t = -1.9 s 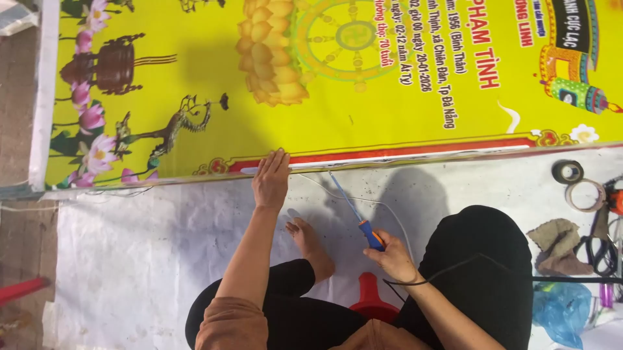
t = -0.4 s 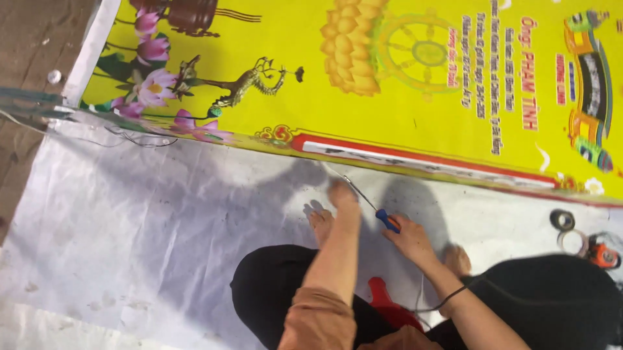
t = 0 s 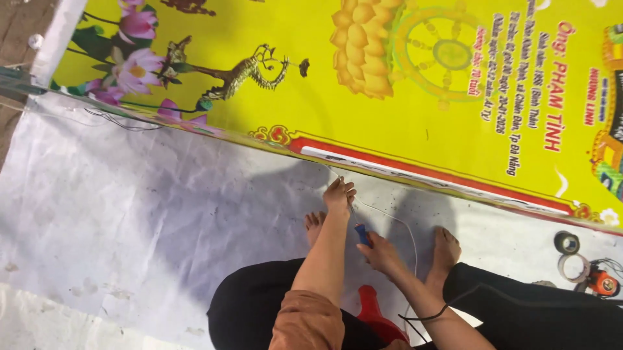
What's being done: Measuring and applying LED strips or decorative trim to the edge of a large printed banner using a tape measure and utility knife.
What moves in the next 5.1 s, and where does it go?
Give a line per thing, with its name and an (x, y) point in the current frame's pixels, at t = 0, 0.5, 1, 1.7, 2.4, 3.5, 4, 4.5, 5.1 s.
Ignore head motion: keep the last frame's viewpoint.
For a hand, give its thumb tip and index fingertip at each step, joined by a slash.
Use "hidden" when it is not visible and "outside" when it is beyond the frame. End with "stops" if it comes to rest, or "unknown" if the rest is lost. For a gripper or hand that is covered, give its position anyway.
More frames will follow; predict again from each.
blue-handled screwdriver: (359, 227) (348, 219) (339, 218) (336, 219) (331, 217) (317, 207) (325, 211) (331, 211) (333, 210)
left hand: (340, 180)/(339, 176) (335, 178)/(330, 173) (335, 177)/(331, 170) (334, 180)/(337, 179) (339, 226)/(329, 218) (322, 215)/(315, 212) (331, 216)/(323, 213) (335, 214)/(334, 210) (342, 215)/(330, 212)
right hand: (359, 247)/(364, 242) (348, 239)/(351, 236) (335, 233)/(340, 229) (330, 242)/(335, 233) (328, 233)/(331, 230) (357, 245)/(356, 242) (358, 245)/(356, 241) (356, 246)/(356, 242) (351, 250)/(351, 243)

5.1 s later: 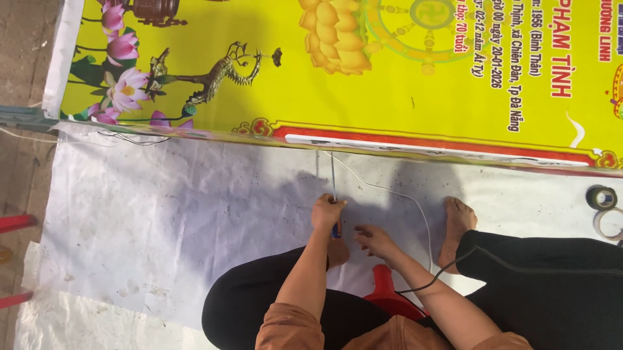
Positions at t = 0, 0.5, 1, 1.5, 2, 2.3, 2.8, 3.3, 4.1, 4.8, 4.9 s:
blue-handled screwdriver: (335, 199) (354, 220) (527, 220) (597, 336) (539, 261) stops
orange tape measure: hidden hidden outside outside outside outside outside outside outside (452, 189) (457, 186)
left hand: (346, 203)/(334, 201) (361, 221)/(349, 219) (342, 182)/(342, 173) (340, 231)/(335, 203) (339, 237)/(325, 227) (340, 235)/(328, 225) (327, 250)/(323, 224) unknown
right hand: (355, 237)/(357, 229) (356, 238)/(363, 228) (527, 242)/(523, 215) (567, 324)/(566, 325) (522, 306)/(534, 299) (561, 331)/(568, 326) (606, 280)/(610, 273) (621, 250)/outside outside (436, 211)/(447, 144) (435, 212)/(456, 140)

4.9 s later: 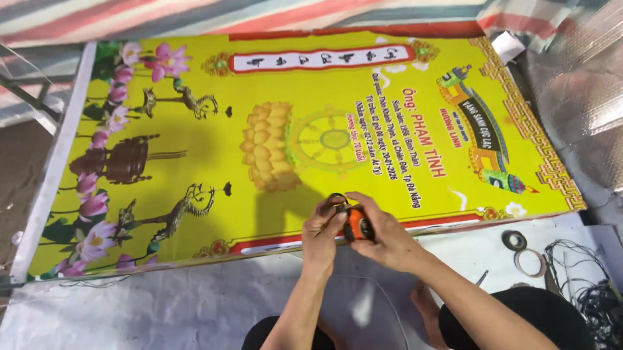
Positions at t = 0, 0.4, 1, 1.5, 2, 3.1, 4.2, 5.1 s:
orange tape measure: (356, 225) (393, 300) (387, 302) (409, 258) (385, 169) (414, 242) (414, 233) (409, 234)
left hand: (339, 211)/(340, 201) (234, 180)/(240, 173) (333, 197)/(339, 195) (360, 203)/(351, 189) (320, 190)/(312, 177) (315, 185)/(303, 175) stops
right hand: (354, 249)/(350, 196) (388, 323)/(382, 296) (380, 305)/(372, 289) (400, 243)/(397, 243) (377, 150)/(382, 160) (417, 223)/(410, 225) (418, 213)/(409, 226) (413, 217)/(419, 222)

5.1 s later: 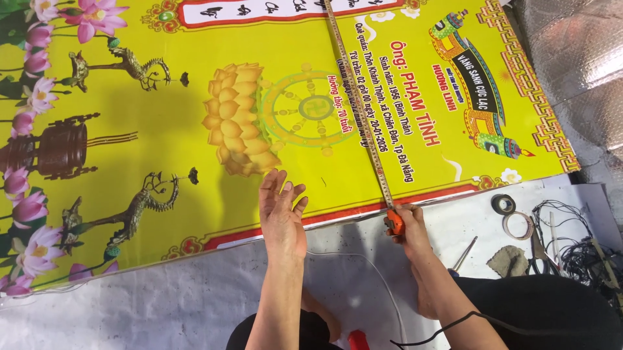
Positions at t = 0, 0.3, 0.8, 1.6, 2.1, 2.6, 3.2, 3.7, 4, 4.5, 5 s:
orange tape measure: (395, 223) (402, 227) (477, 176) (496, 207) (494, 203) (492, 200) (446, 182) (426, 196) (415, 199) (376, 196) (363, 204)
left hand: (288, 185)/(275, 172) (288, 185)/(277, 172) (286, 186)/(278, 176) (283, 185)/(273, 173) (278, 189)/(271, 177) (278, 190)/(273, 179) (257, 195)/(253, 184) (195, 186)/(193, 181) (180, 205)/(173, 197) (130, 241)/(131, 241) (111, 243)/(115, 242)
right hand: (399, 204)/(405, 207) (402, 208)/(400, 211) (476, 152)/(479, 166) (499, 189)/(489, 197) (498, 187)/(493, 186) (492, 182)/(486, 189) (443, 161)/(440, 168) (416, 191)/(409, 191) (408, 192)/(402, 193) (366, 196)/(364, 196) (356, 200)/(352, 201)

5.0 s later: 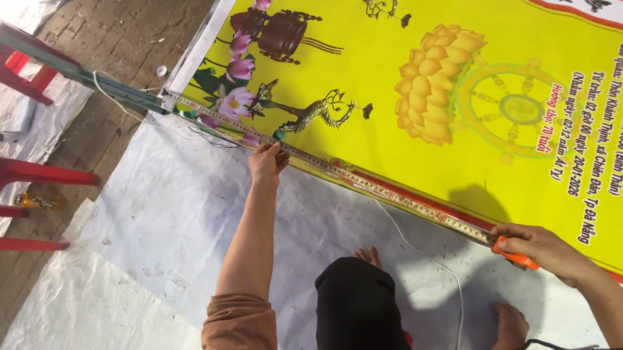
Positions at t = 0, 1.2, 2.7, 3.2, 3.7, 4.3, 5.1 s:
orange tape measure: (514, 253) (526, 252) (522, 246) outside outside outside outside
left hand: (276, 145)/(277, 146) (280, 150)/(284, 152) (271, 152)/(257, 131) unknown
right hand: (503, 244)/(491, 242) (514, 245)/(506, 243) (513, 237)/(503, 237) outside outside outside outside

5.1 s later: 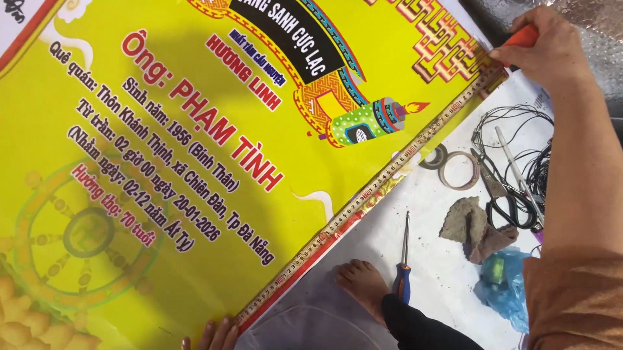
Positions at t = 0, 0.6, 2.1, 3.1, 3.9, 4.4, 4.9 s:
orange tape measure: (521, 41) (503, 61) outside outside outside outside outside
left hand: (233, 330)/(235, 326) (239, 344)/(236, 333) outside outside outside outside outside
right hand: (499, 57)/(517, 31) (490, 67)/(505, 44) outside outside outside outside outside

